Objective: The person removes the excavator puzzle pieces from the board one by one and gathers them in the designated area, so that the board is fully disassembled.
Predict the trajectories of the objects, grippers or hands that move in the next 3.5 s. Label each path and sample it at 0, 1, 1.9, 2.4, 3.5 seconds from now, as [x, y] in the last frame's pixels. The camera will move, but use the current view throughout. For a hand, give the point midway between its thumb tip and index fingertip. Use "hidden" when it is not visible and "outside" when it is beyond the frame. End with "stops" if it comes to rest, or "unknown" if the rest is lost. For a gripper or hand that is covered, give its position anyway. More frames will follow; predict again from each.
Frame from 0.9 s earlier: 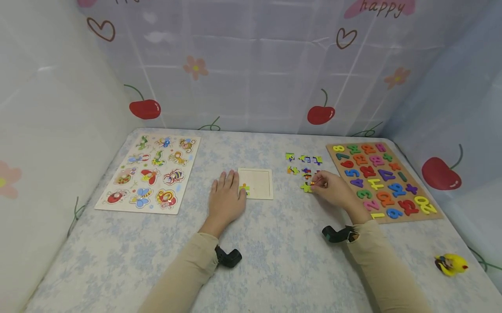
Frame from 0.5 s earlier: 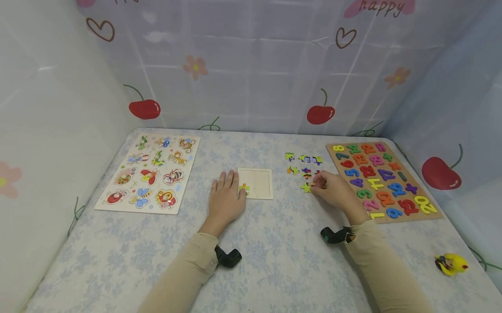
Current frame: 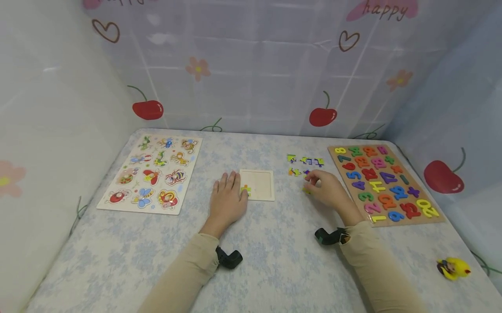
yellow-green jigsaw piece with blue patch: [246, 190] [246, 190] [245, 190] [269, 185] [291, 186]
right hand: [306, 183] [254, 186] [248, 188] [271, 181] [291, 185]

